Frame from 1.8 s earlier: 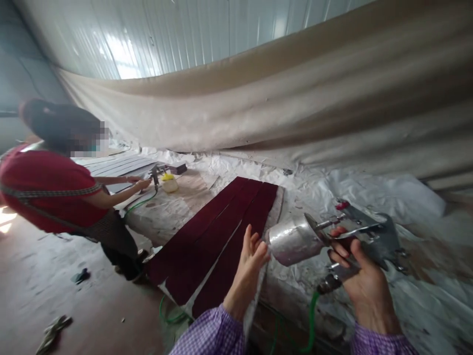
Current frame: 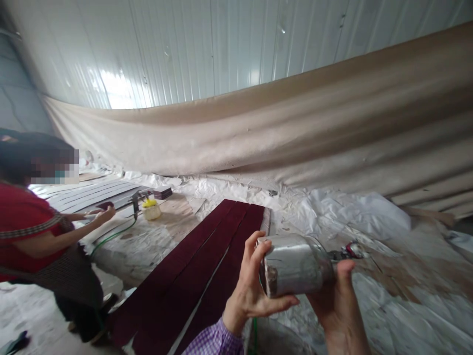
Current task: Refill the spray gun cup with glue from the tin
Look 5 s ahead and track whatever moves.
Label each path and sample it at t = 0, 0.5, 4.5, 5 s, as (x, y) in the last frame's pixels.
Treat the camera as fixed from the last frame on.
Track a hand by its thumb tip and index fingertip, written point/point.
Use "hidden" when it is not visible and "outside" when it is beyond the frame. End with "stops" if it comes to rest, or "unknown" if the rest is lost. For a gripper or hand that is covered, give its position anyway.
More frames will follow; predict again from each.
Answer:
metal spray gun with green hose: (346, 254) (338, 249) (336, 259) hidden
silver spray gun cup: (294, 266) (284, 263) (255, 281) (249, 283)
left hand: (297, 310)/(268, 243) (281, 286)/(258, 240) (238, 268)/(247, 268) (231, 263)/(246, 258)
right hand: (341, 259)/(301, 252) (322, 250)/(298, 247) (308, 244)/(296, 241) unknown

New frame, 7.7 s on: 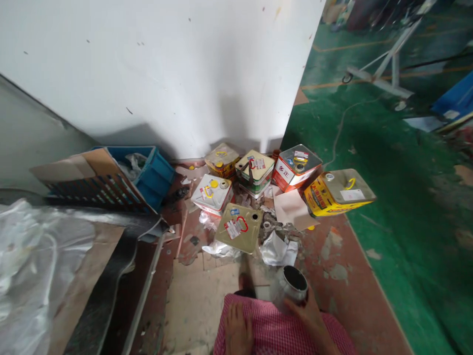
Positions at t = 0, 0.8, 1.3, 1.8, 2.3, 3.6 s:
silver spray gun cup: (289, 289) (276, 237) (272, 221) (274, 227) (284, 226) (295, 222)
gold-topped glue tin with red handle: (239, 229) (240, 232) (244, 231) (251, 232) (263, 233) (278, 225)
left hand: (244, 315)/(238, 303) (219, 226)/(218, 228) (223, 227)/(220, 226) (231, 227)/(227, 225) (243, 223)/(238, 221) (267, 207)/(264, 204)

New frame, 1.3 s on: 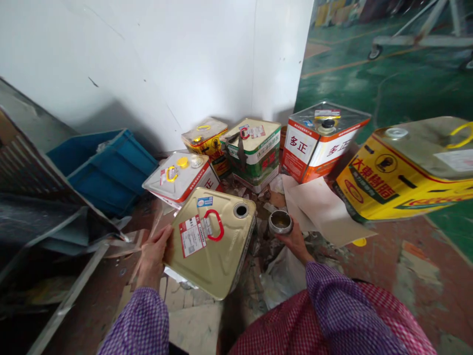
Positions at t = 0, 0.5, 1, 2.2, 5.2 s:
silver spray gun cup: (280, 225) (290, 239) (316, 236) (355, 230) (392, 267)
gold-topped glue tin with red handle: (211, 240) (220, 240) (238, 241) (269, 221) (310, 226)
left hand: (172, 228)/(170, 228) (180, 227)/(178, 225) (199, 219)/(197, 215) (258, 179)/(254, 178) (341, 180)/(330, 173)
right hand: (276, 235)/(288, 217) (284, 245)/(295, 229) (301, 245)/(315, 227) (328, 240)/(334, 215) (361, 273)/(361, 244)

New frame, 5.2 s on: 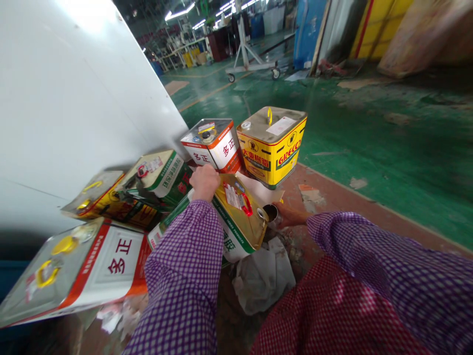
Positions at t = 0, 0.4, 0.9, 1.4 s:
silver spray gun cup: (271, 215) (268, 218) (266, 229) (262, 235)
gold-topped glue tin with red handle: (233, 219) (223, 217) (218, 219) (212, 221)
left hand: (216, 174)/(211, 173) (204, 175)/(201, 175) (196, 177)/(195, 177) (187, 179)/(188, 180)
right hand: (279, 228)/(270, 207) (273, 228)/(265, 210) (278, 238)/(265, 218) unknown

